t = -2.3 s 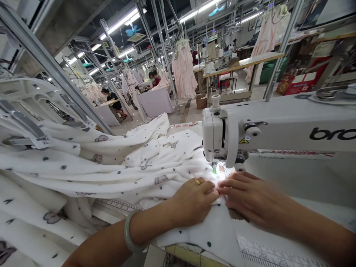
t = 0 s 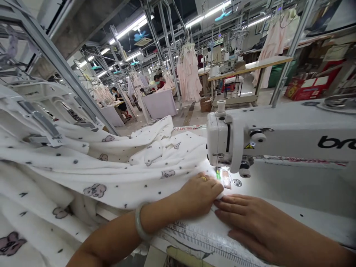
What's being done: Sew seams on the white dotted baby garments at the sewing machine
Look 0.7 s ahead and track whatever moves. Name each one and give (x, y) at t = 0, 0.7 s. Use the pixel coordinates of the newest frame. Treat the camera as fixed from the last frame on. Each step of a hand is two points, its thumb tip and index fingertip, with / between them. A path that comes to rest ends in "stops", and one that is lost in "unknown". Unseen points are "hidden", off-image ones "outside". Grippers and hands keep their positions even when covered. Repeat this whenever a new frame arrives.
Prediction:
right hand: (229, 233)/(214, 220) (230, 213)/(232, 219)

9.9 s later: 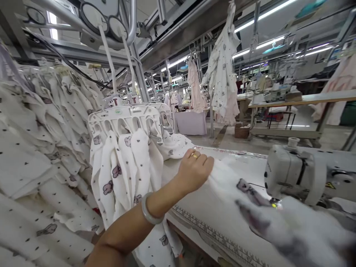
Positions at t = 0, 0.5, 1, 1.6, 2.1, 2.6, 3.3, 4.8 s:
narrow white dotted fabric piece: (256, 204) (209, 208) (224, 200) (227, 202) (224, 194) (224, 189) (225, 190) (221, 191)
left hand: (204, 162)/(206, 165) (219, 182)/(229, 185) (261, 228)/(269, 224) (266, 234)/(273, 232) (269, 219)/(279, 223) (262, 213)/(275, 219) (262, 213)/(274, 219) (258, 213)/(271, 211)

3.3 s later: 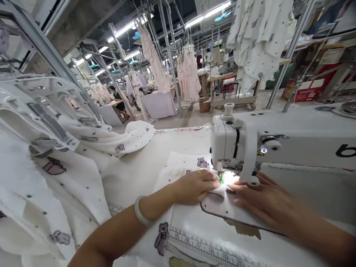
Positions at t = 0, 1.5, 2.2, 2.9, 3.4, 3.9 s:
narrow white dotted fabric piece: (178, 174) (177, 175) (162, 201) (184, 224) (190, 229) (184, 220)
left hand: (210, 187)/(220, 188) (209, 186)/(219, 181) (191, 158)/(195, 155) (218, 203)/(214, 185) (213, 206)/(225, 202) (212, 193)/(221, 189)
right hand: (237, 202)/(225, 192) (233, 201)/(225, 187) (234, 196)/(225, 184) (236, 212)/(218, 198) (234, 215)/(226, 209) (231, 204)/(219, 189)

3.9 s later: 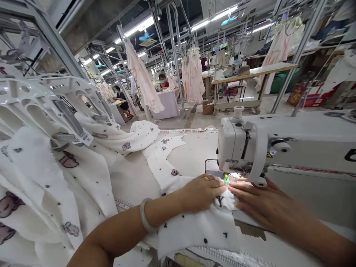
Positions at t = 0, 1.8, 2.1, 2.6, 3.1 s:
narrow white dotted fabric piece: (189, 219) (193, 204) (194, 204) (191, 200) (173, 191)
left hand: (217, 194)/(227, 190) (213, 188)/(224, 185) (212, 185)/(223, 182) (209, 177)/(213, 172) (152, 221)/(148, 226)
right hand: (236, 205)/(224, 190) (240, 206)/(230, 194) (241, 201)/(231, 190) (241, 200)/(231, 190) (233, 241)/(213, 212)

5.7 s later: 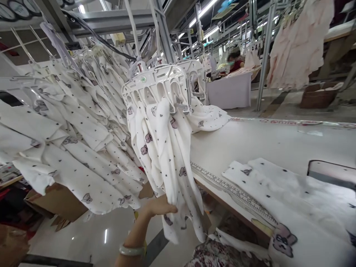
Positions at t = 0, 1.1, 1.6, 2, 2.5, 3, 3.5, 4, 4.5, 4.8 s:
white dotted bear-print garment panel: (172, 163) (220, 175) (239, 177) (256, 194) (263, 198) (276, 195) (276, 194) (275, 199) stops
left hand: (180, 211)/(178, 203) (299, 207)/(329, 206) (302, 135)/(271, 141) (321, 171)/(304, 168) (343, 189)/(336, 182) (352, 200)/(347, 196) (354, 204)/(336, 201) (351, 202)/(338, 197) (344, 199)/(339, 198) (343, 192)/(340, 193)

